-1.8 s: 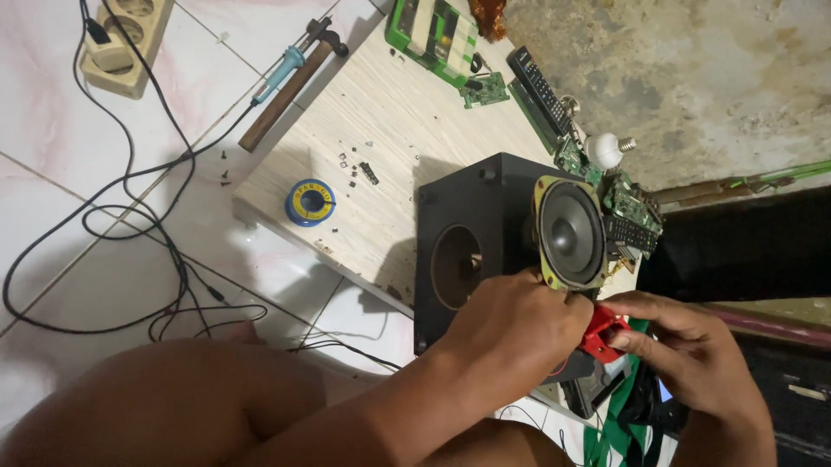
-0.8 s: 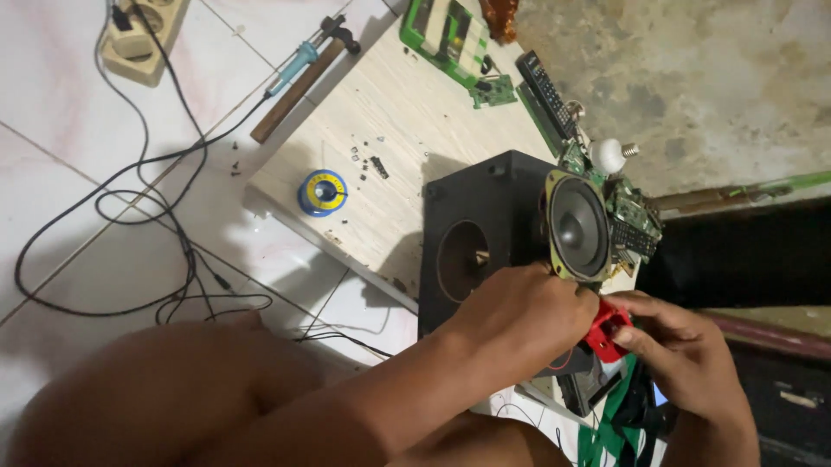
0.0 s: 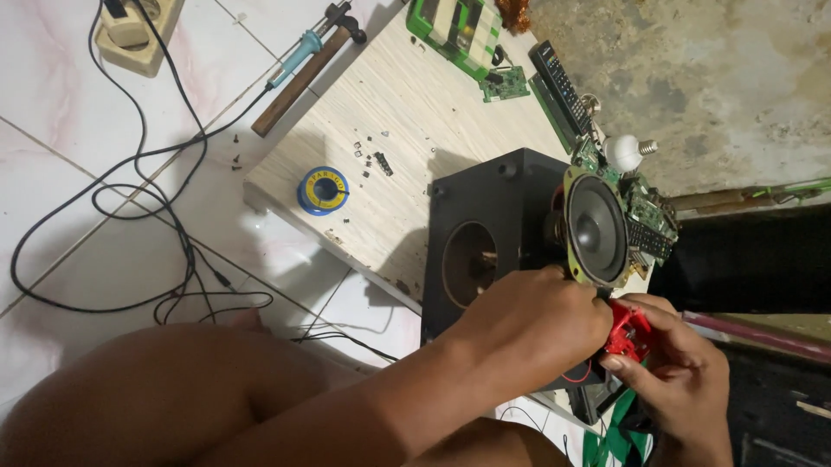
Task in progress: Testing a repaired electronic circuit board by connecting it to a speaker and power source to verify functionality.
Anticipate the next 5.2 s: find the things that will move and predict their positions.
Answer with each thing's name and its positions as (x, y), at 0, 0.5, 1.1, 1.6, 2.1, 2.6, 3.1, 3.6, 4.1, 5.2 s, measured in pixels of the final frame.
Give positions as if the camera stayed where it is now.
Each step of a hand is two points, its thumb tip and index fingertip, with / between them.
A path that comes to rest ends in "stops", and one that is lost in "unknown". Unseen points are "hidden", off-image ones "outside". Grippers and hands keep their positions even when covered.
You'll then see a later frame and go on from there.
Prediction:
red amplifier control panel: (626, 333) (630, 333) (629, 337) (629, 335) (612, 299) (582, 283) (548, 265) (638, 326) (631, 318) (589, 305)
speaker driver with yellow metal frame: (596, 228) (596, 228) (596, 228) (596, 228) (596, 228) (596, 228) (596, 228) (596, 228) (596, 228) (578, 196)
left hand: (571, 331)/(568, 328) (576, 330)/(577, 322) (572, 329)/(571, 329) (578, 329)/(577, 326) (554, 297)/(549, 283) (465, 262)/(461, 262) (627, 330)/(632, 350) (641, 321)/(650, 312) (622, 308)/(620, 300) (569, 252)/(622, 206)
right hand: (603, 366)/(621, 309) (603, 364)/(618, 308) (601, 365)/(615, 308) (603, 363)/(615, 311) (591, 328)/(626, 275) (508, 258)/(554, 210) (513, 277)/(589, 231) (592, 349)/(649, 319) (599, 351)/(658, 319) (566, 341)/(631, 311)

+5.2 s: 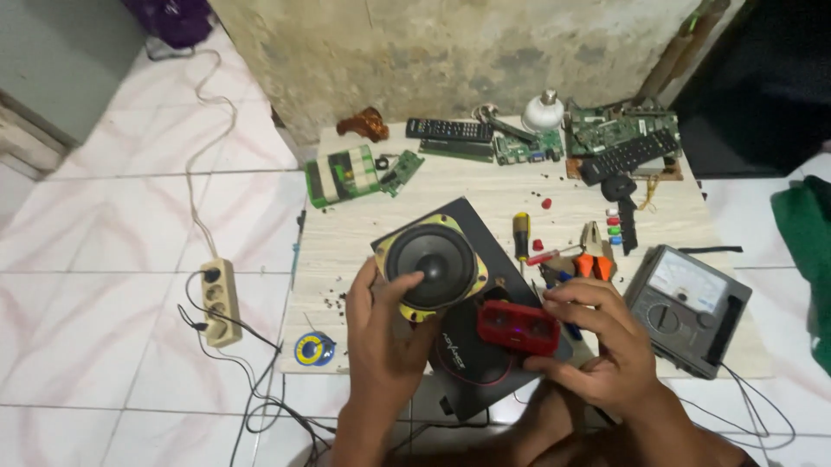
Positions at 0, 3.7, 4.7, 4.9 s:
red amplifier control panel: (518, 327) (540, 313) (476, 316) (480, 311)
speaker driver with yellow metal frame: (430, 267) (323, 446) (385, 314) (384, 312)
left hand: (441, 318)/(422, 276) (229, 350)/(232, 359) (400, 359)/(344, 339) (400, 356)/(345, 339)
right hand: (531, 366)/(549, 308) (564, 360)/(574, 294) (469, 340)/(464, 304) (465, 332)/(464, 316)

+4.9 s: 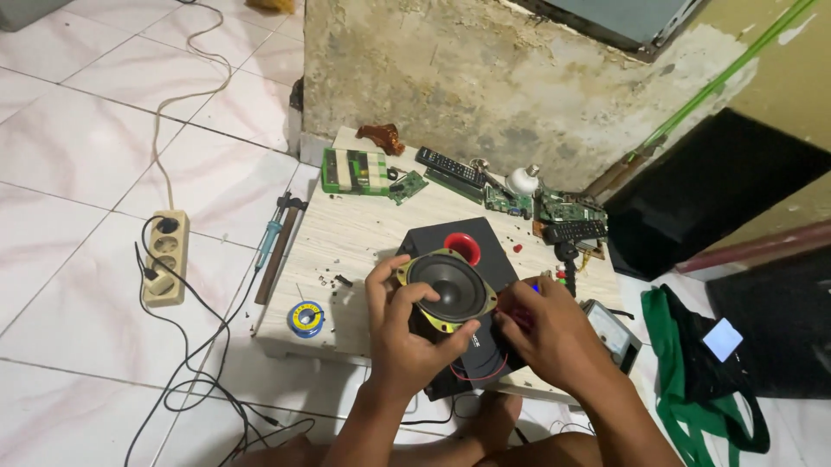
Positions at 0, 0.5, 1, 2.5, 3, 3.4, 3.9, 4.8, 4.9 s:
red amplifier control panel: (522, 309) (524, 311) (524, 311) (541, 327) (547, 329) (559, 333) (574, 337) (558, 330) (559, 330)
speaker driver with yellow metal frame: (445, 289) (448, 289) (452, 286) (462, 285) (472, 276) stops
left hand: (471, 325)/(434, 297) (473, 322)/(435, 295) (477, 324)/(442, 294) (481, 331)/(465, 298) (522, 352)/(511, 319) (538, 345)/(535, 319) (553, 340)/(544, 321) (535, 339)/(525, 330) (535, 338)/(525, 329)
right hand: (505, 325)/(505, 312) (504, 327)/(505, 310) (508, 332)/(510, 314) (516, 344)/(553, 312) (524, 349)/(563, 316) (536, 353)/(560, 315) (577, 369)/(612, 313) (578, 360)/(585, 319) (577, 359)/(584, 319)

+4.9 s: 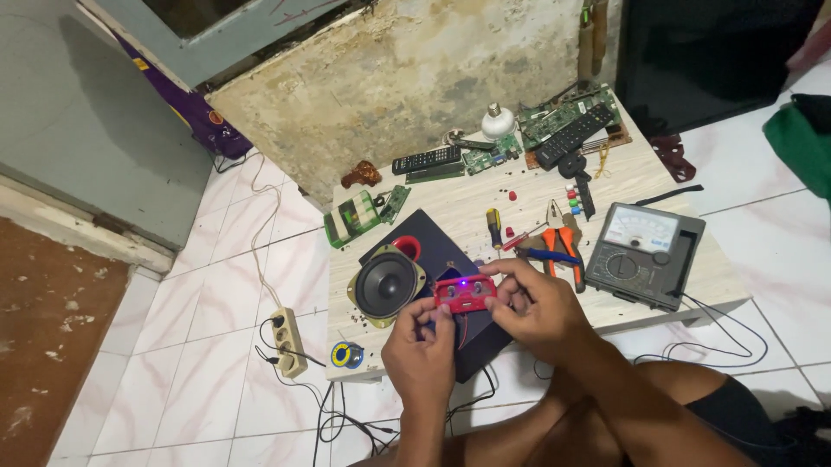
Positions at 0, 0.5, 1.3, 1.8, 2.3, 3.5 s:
speaker driver with yellow metal frame: (386, 285) (386, 285) (386, 285) (386, 285) (386, 285) (361, 334)
left hand: (444, 312)/(437, 307) (443, 304)/(434, 309) (447, 302)/(441, 300) (446, 303)/(441, 297) (402, 297)/(368, 279) (326, 358)/(338, 301)

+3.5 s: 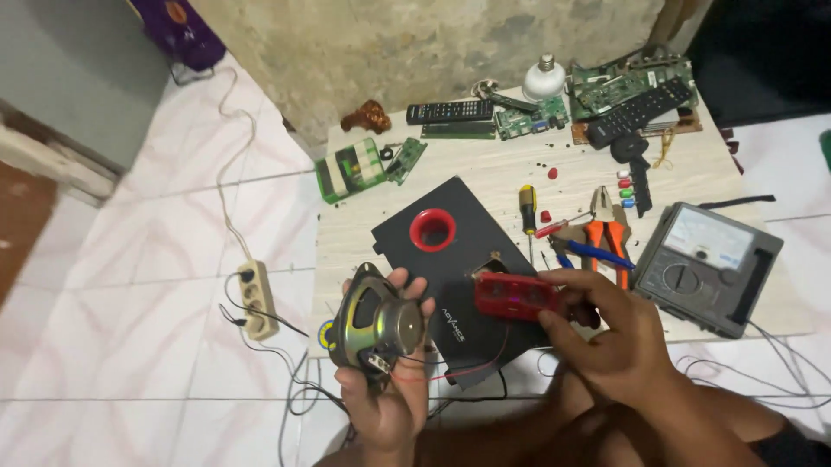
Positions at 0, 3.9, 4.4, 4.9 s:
speaker driver with yellow metal frame: (377, 324) (442, 282) stops
black audio cable with jack plugs: (360, 407) (360, 407) (321, 391) (331, 388)
left hand: (342, 369)/(354, 281) (307, 392)/(311, 381) (255, 392)/(218, 373) (241, 389)/(239, 369)
right hand: (548, 326)/(544, 281) (674, 283)/(680, 270) unknown

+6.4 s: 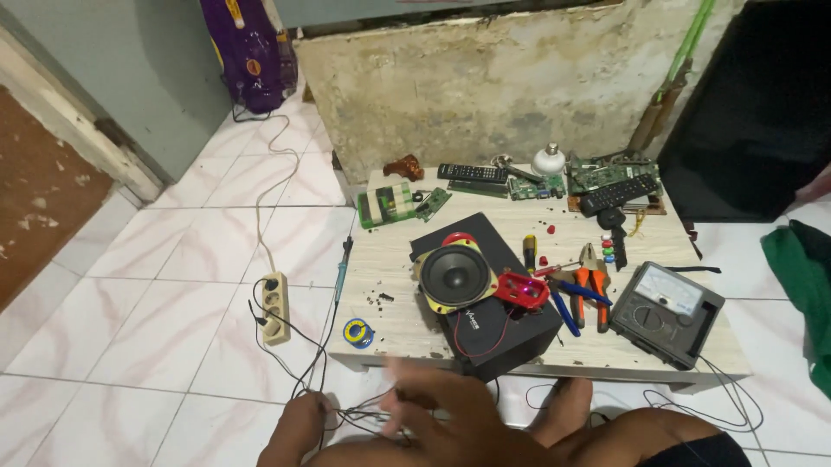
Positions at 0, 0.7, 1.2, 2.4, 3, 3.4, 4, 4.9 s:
black audio cable with jack plugs: (357, 415) (430, 399) (406, 404) (369, 345) (367, 342) (371, 316) (383, 318) (429, 356)
left hand: (320, 410)/(327, 417) (300, 403)/(305, 401) (332, 359)/(331, 350) (364, 316)/(358, 284) (358, 315)/(360, 287) (361, 308)/(345, 260) (374, 303)/(359, 262) (457, 351)/(453, 308)
right hand: (394, 414)/(392, 373) (763, 364)/(787, 269) (495, 406)/(489, 339) (607, 295)/(614, 286) (585, 299)/(592, 287) (525, 332)/(556, 272) (529, 337)/(547, 289) (534, 337)/(550, 288)

